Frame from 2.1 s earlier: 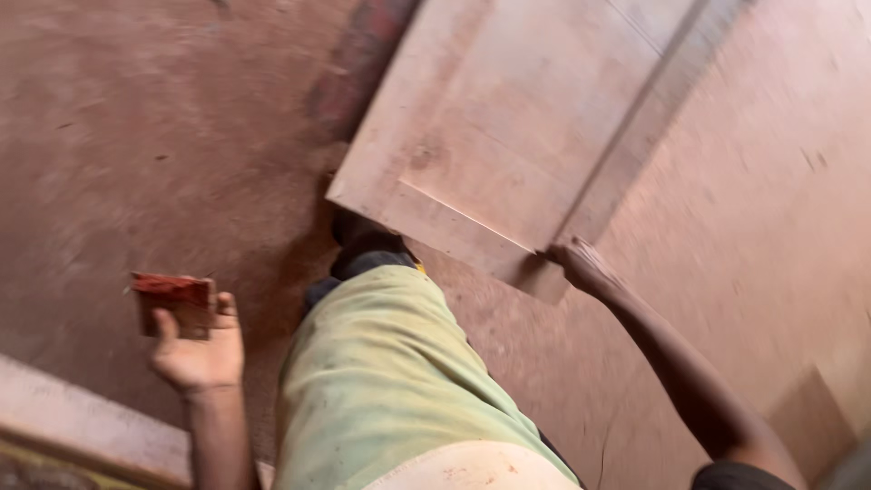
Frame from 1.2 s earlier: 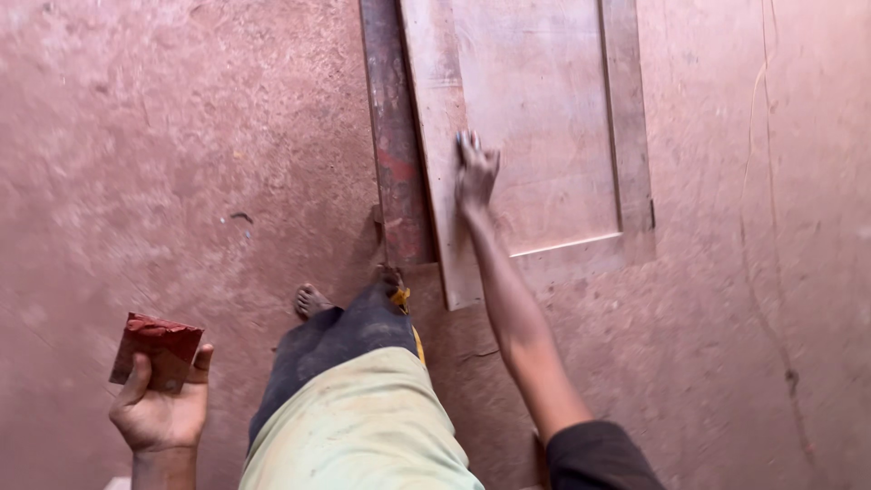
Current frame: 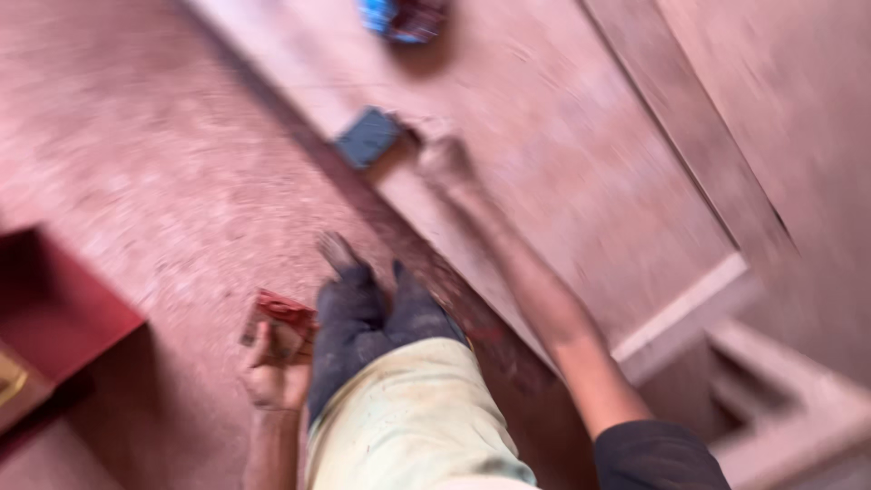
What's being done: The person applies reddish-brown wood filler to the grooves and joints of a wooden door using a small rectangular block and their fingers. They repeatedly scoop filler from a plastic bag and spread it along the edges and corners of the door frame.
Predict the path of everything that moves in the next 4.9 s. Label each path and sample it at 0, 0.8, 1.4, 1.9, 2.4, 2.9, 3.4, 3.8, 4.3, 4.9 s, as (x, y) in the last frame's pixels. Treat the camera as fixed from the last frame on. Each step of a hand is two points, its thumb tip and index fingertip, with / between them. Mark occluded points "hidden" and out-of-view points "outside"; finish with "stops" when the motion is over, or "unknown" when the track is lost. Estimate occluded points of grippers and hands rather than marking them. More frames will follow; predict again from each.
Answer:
flat rectangular scraper with red filler: (279, 324) (265, 194) (335, 185) (149, 157) outside outside outside outside outside outside
folded piece of sandpaper: (412, 135) (427, 167) (496, 238) (338, 63) (291, 24) outside outside outside hidden hidden
left hand: (259, 326)/(269, 303) (247, 184)/(255, 193) (315, 186)/(333, 185) (129, 155)/(148, 133) outside outside outside outside outside outside
right hand: (414, 129)/(401, 106) (489, 203)/(482, 191) (509, 255)/(499, 243) (358, 87)/(340, 64) (316, 47)/(291, 15) outside outside outside outside outside

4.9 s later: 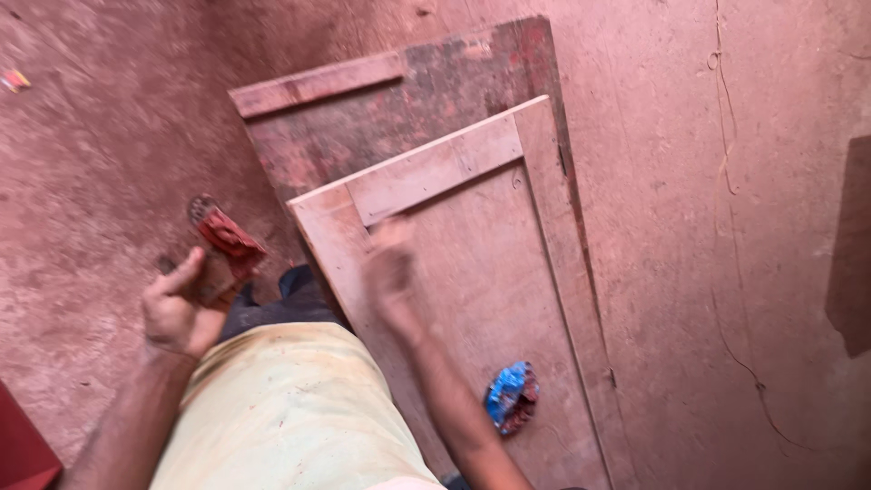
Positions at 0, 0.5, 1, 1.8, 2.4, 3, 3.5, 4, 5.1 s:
flat rectangular scraper with red filler: (218, 257) (224, 262) (240, 264) (319, 286) (350, 218) (359, 219) (354, 224) (332, 205) (315, 232)
folded piece of sandpaper: hidden (510, 161) (518, 171) (479, 306) stops
left hand: (195, 252)/(214, 231) (207, 258)/(230, 238) (222, 258)/(246, 234) (311, 277)/(331, 267) (331, 228)/(361, 200) (356, 224)/(369, 210) (341, 236)/(363, 226) (324, 212)/(346, 203) (347, 239)/(335, 234)
right hand: (434, 203)/(433, 199) (510, 168)/(515, 149) (525, 172)/(525, 161) (403, 281)/(393, 261) (435, 261)/(431, 251) (479, 258)/(479, 254) stops

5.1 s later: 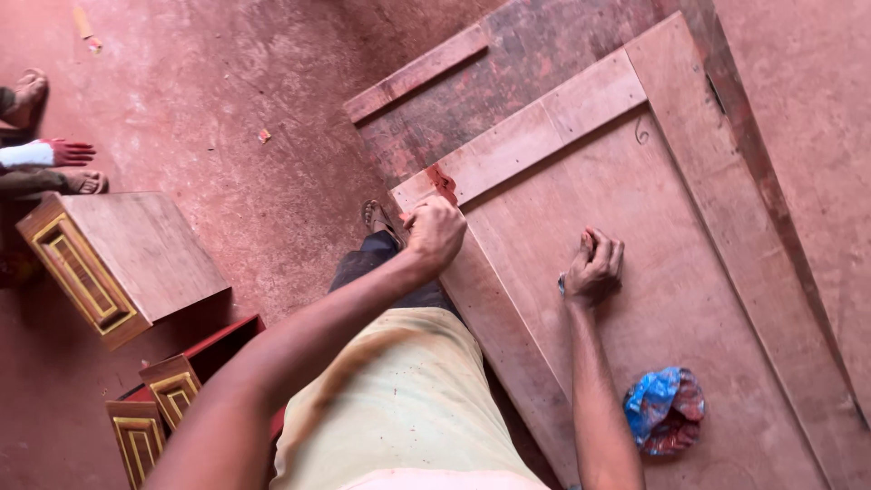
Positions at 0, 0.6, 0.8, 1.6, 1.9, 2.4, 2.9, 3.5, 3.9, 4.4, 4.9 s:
flat rectangular scraper with red filler: (412, 215) (464, 209) (435, 204) (639, 97) (634, 89) (630, 75) (624, 72) (486, 172) (453, 225) (377, 218) (389, 171)
left hand: (443, 220)/(432, 216) (458, 220)/(463, 203) (416, 208)/(436, 187) (623, 104)/(663, 81) (614, 86)/(615, 96) (624, 76)/(636, 71) (613, 75)/(616, 80) (486, 156)/(497, 161) (457, 209)/(471, 221) (389, 207)/(402, 216) (399, 153)/(422, 164)
right hand: (588, 229)/(592, 230) (589, 227)/(592, 229) (589, 228)/(592, 230) (593, 236)/(598, 234) (592, 234)/(602, 231) (589, 238)/(600, 236) (581, 239)/(588, 239) (591, 266)/(595, 264) (497, 259)/(498, 228) (387, 244)/(392, 221) (514, 211)/(496, 200)

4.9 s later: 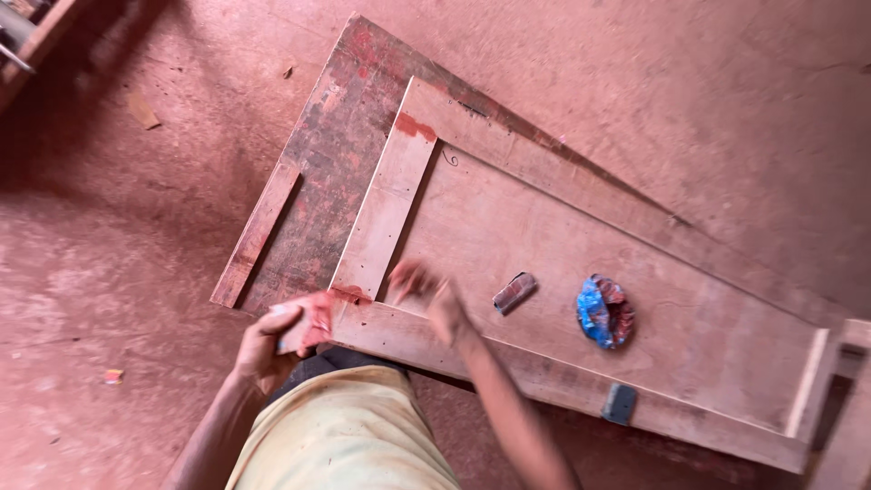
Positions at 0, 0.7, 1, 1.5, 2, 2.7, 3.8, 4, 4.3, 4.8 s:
flat rectangular scraper with red filler: (302, 323) (295, 333) (312, 324) (307, 331) (302, 334) (324, 334) (360, 324) (361, 325) (353, 325) (336, 301)
left hand: (300, 303)/(324, 296) (283, 322)/(295, 315) (301, 313)/(317, 307) (296, 320)/(311, 315) (290, 320)/(305, 315) (316, 320)/(328, 315) (353, 311)/(363, 310) (354, 313)/(362, 312) (344, 311)/(355, 309) (324, 291)/(339, 283)
right hand: (417, 275)/(399, 278) (427, 183)/(445, 141) (430, 200)/(430, 165) (455, 148)/(455, 139) (435, 175)/(440, 136) (437, 214)/(441, 190) (396, 318)/(391, 296) (390, 328)/(391, 297) (384, 339)/(378, 307) (416, 266)/(414, 266)

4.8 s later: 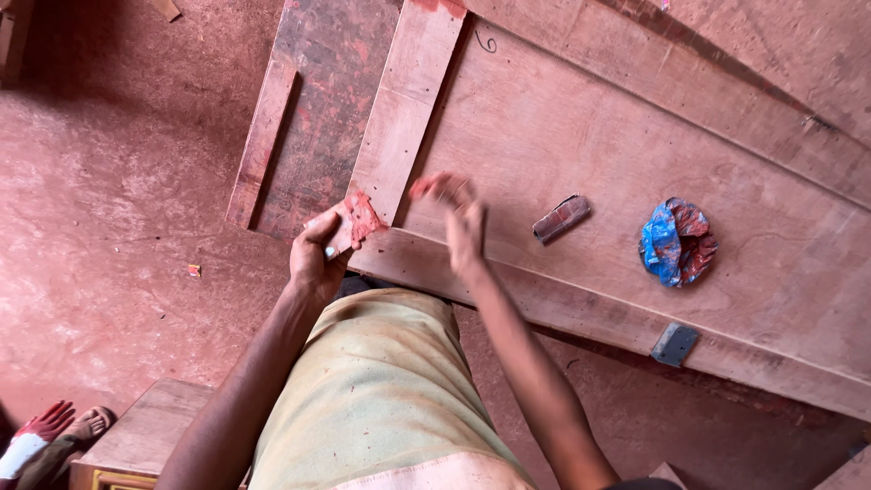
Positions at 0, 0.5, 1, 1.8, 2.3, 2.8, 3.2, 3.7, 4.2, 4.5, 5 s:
flat rectangular scraper with red filler: (344, 226) (333, 232) (342, 234) (344, 236) (349, 232) (328, 240) (320, 255) (322, 247) (340, 221) (337, 192) (270, 127)
left hand: (330, 215)/(348, 205) (319, 221)/(332, 212) (329, 222)/(346, 215) (327, 225)/(345, 215) (337, 221)/(353, 215) (315, 231)/(333, 223) (305, 246)/(322, 235) (308, 239)/(325, 228) (330, 210)/(347, 203) (328, 177)/(349, 173) (261, 110)/(287, 105)
right hand: (429, 190)/(427, 190) (439, 146)/(444, 128) (440, 134)/(447, 119) (429, 192)/(425, 146) (388, 262)/(396, 227) (436, 229)/(414, 204) (428, 241)/(399, 216) (495, 282)/(465, 241) (495, 281)/(511, 250) (468, 292)/(486, 246) (457, 262)/(486, 254)

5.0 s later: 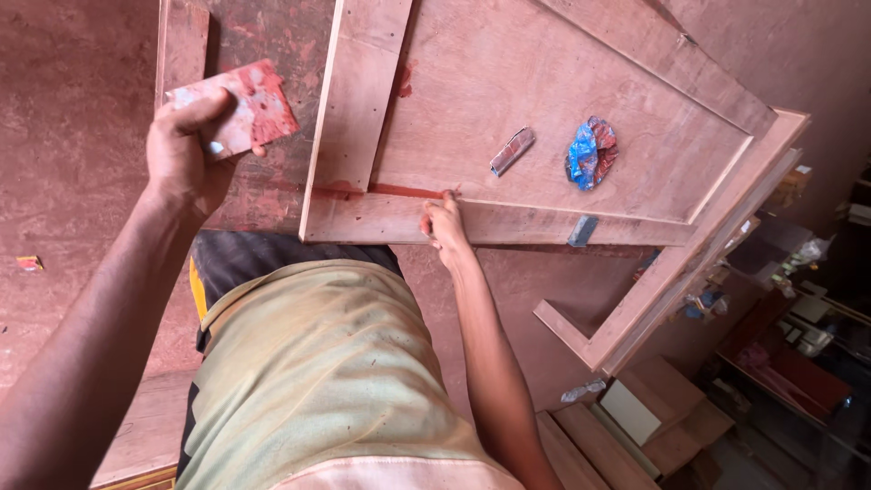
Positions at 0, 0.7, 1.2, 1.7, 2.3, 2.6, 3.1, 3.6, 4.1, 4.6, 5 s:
flat rectangular scraper with red filler: (233, 112) (229, 102) (223, 108) (211, 125) (201, 127) (236, 131) (380, 172) (380, 159) (371, 143) (354, 120) (352, 113)
left hand: (219, 93)/(243, 77) (212, 84)/(233, 76) (207, 89)/(228, 80) (193, 104)/(212, 95) (187, 115)/(203, 108) (221, 113)/(241, 101) (374, 162)/(384, 154) (375, 144)/(381, 139) (365, 126)/(374, 124) (347, 103)/(360, 100) (344, 93)/(361, 87)
right hand: (427, 208)/(445, 191) (371, 219)/(373, 186) (337, 235)/(366, 189) (295, 220)/(331, 188) (377, 227)/(381, 191) (477, 221)/(504, 197) (486, 226)/(504, 196) (480, 219)/(505, 193) (490, 216)/(491, 198) (509, 206)/(505, 192) (449, 207)/(450, 200)

